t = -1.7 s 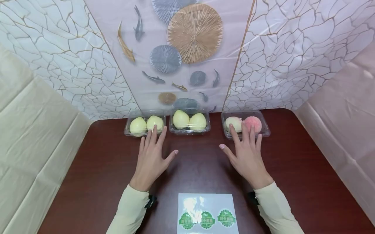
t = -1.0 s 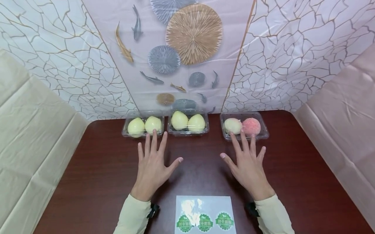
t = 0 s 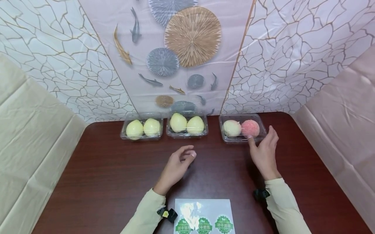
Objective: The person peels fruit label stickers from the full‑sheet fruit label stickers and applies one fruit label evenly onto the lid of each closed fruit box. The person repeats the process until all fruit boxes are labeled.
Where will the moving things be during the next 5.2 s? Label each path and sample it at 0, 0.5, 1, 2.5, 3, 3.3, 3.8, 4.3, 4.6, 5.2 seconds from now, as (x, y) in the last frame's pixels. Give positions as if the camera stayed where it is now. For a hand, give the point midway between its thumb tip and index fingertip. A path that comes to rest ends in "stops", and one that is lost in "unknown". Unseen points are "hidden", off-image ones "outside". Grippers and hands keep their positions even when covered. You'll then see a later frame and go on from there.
clear plastic box of two peaches: (243, 128) (243, 128) (242, 129) (241, 133) (238, 138) (236, 142) (234, 146) (231, 150) (228, 151) (221, 151)
left hand: (199, 149) (213, 146) (219, 140) (220, 140) (216, 145) (215, 149) (213, 155) (211, 159) (207, 161) (199, 161)
right hand: (263, 131) (272, 133) (268, 130) (272, 132) (270, 135) (267, 139) (265, 143) (260, 144) (257, 145) (250, 146)

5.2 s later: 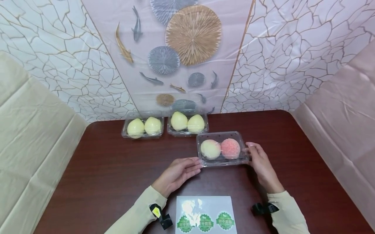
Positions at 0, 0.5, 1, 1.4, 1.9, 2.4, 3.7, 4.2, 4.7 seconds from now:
clear plastic box of two peaches: (222, 149) (216, 149) (212, 149) (208, 149) (203, 149) stops
left hand: (200, 159) (194, 159) (189, 159) (184, 158) (179, 158) (178, 162) (189, 198) (190, 193) (190, 198)
right hand: (251, 144) (247, 146) (244, 146) (239, 147) (233, 147) (235, 155) (225, 195) (222, 182) (222, 177)

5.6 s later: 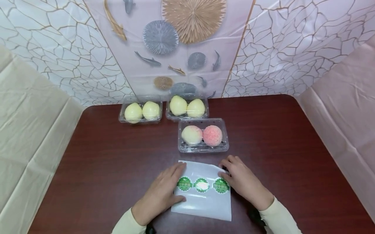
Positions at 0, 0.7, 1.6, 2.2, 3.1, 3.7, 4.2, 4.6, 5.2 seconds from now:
white sheet of green fruit labels: (202, 190) (207, 169) (198, 167) (192, 167) (190, 172) (188, 182) (192, 187) stops
round green fruit label sticker: (221, 186) (229, 173) (224, 159) (213, 158) (214, 149) (214, 141) (218, 141) (216, 140) (205, 135)
left hand: (190, 180) (194, 169) (188, 170) (186, 173) (182, 172) (180, 177) (171, 174) (170, 171) (190, 138)
right hand: (222, 172) (232, 156) (234, 159) (225, 164) (231, 161) (230, 150) (234, 146) (233, 144) (224, 133)

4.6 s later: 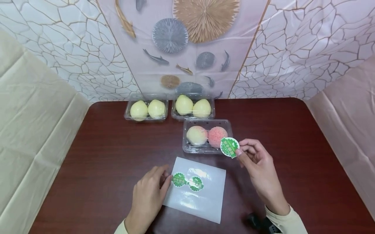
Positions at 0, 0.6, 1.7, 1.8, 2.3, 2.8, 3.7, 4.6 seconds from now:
round green fruit label sticker: (230, 147) (220, 136) (211, 135) stops
left hand: (175, 171) (197, 139) (203, 137) (203, 136) (204, 132) (201, 137) (201, 136) (211, 134)
right hand: (240, 147) (231, 136) (223, 135) (223, 135) (223, 132) (222, 133) (222, 133) (214, 136)

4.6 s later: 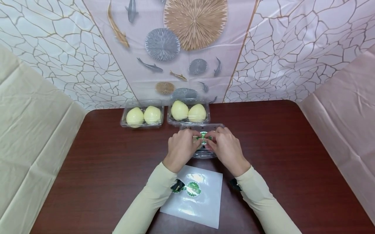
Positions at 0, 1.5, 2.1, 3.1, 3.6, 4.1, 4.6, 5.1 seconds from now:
left hand: (206, 138) (202, 141) (203, 145) (203, 137) (192, 138) (189, 142) (192, 146) (192, 143)
right hand: (209, 140) (216, 141) (213, 145) (215, 137) (225, 135) (228, 142) (226, 146) (225, 142)

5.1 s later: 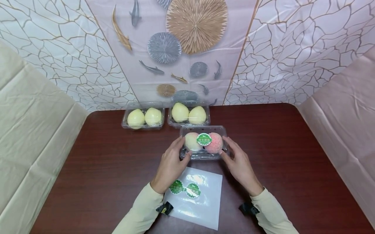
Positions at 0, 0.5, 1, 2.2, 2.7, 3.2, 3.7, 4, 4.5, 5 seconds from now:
clear plastic box of two peaches: (203, 142) (206, 143) (214, 144) (232, 142) (236, 138) (237, 130) (238, 125) (238, 122) (237, 117) (237, 115)
round green fruit label sticker: (204, 139) (206, 140) (214, 141) (234, 138) (237, 134) (239, 126) (241, 121) (240, 118) (240, 113) (240, 110)
left hand: (192, 144) (194, 145) (202, 147) (221, 144) (223, 139) (225, 131) (228, 130) (229, 124) (229, 119) (228, 118)
right hand: (225, 144) (227, 145) (234, 145) (255, 143) (258, 138) (260, 129) (262, 123) (262, 119) (261, 115) (261, 113)

